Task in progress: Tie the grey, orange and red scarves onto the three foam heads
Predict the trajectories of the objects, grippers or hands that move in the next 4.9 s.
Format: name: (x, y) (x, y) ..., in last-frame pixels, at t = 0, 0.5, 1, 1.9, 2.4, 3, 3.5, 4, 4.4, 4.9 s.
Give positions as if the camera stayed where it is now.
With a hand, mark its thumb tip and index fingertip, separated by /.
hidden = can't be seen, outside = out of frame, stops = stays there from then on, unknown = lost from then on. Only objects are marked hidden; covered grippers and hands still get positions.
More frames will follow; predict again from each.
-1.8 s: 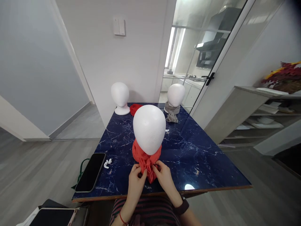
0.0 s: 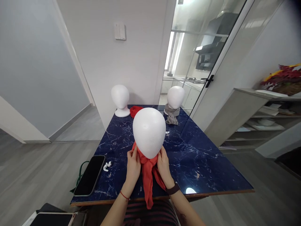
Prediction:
white foam head: (149, 132) (149, 132) (150, 130) (200, 112) (198, 112) (196, 112) stops
orange scarf: (148, 164) (148, 164) (153, 164) (195, 136) (194, 134) (192, 132) stops
left hand: (137, 154)/(137, 145) (130, 150)/(128, 145) (143, 150)/(142, 144) (177, 151)/(175, 143) (177, 151)/(177, 145) (174, 150)/(175, 145) (147, 145)/(151, 146) (145, 146)/(146, 149) stops
right hand: (160, 150)/(159, 143) (171, 149)/(171, 144) (164, 148)/(163, 143) (200, 129)/(198, 131) unknown

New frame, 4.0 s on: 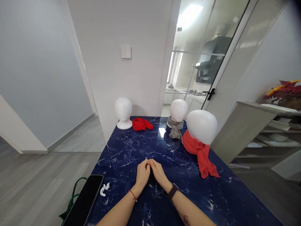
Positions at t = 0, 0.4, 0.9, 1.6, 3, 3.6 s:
left hand: (148, 164)/(150, 168) (148, 164)/(150, 169) (148, 163)/(149, 168) (148, 164)/(149, 168) (143, 161)/(145, 161) (147, 162)/(148, 165)
right hand: (150, 160)/(149, 167) (150, 160)/(149, 167) (150, 160)/(149, 167) (149, 161)/(147, 166) (142, 159)/(142, 159) (139, 130)/(140, 125)

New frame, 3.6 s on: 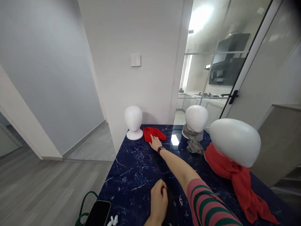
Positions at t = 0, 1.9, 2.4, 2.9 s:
red scarf: (153, 134) hidden hidden (216, 212)
white foam head: (134, 121) (134, 119) (140, 116) (165, 155)
left hand: (164, 188)/(166, 192) (141, 129)/(131, 127) (151, 131)/(140, 126) (166, 181)/(157, 168)

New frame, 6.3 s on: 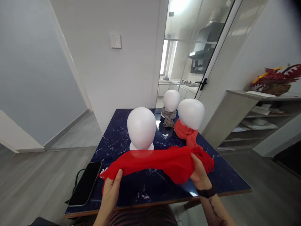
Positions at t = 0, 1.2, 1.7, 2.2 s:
red scarf: (165, 162) (177, 146) (155, 98) (167, 161)
left hand: (122, 170)/(124, 161) (108, 151)/(106, 163) (106, 116)/(109, 107) (131, 151)/(132, 146)

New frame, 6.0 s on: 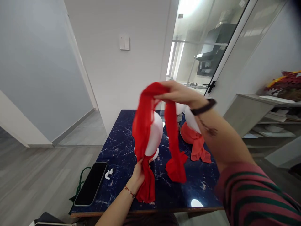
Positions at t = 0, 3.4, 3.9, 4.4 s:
red scarf: (143, 126) hidden (146, 165) (150, 166)

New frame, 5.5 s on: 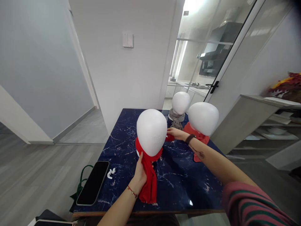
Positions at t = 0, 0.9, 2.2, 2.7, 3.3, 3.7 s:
left hand: (144, 152)/(149, 153) (144, 153)/(151, 150) (138, 178)/(142, 175) (136, 175)/(135, 172) (133, 170)/(132, 170) (144, 170)/(151, 160)
right hand: (161, 133)/(161, 134) (146, 194)/(144, 196) (145, 169)/(144, 175) (138, 174)/(141, 170) (147, 175)/(150, 158) (147, 174)/(148, 159)

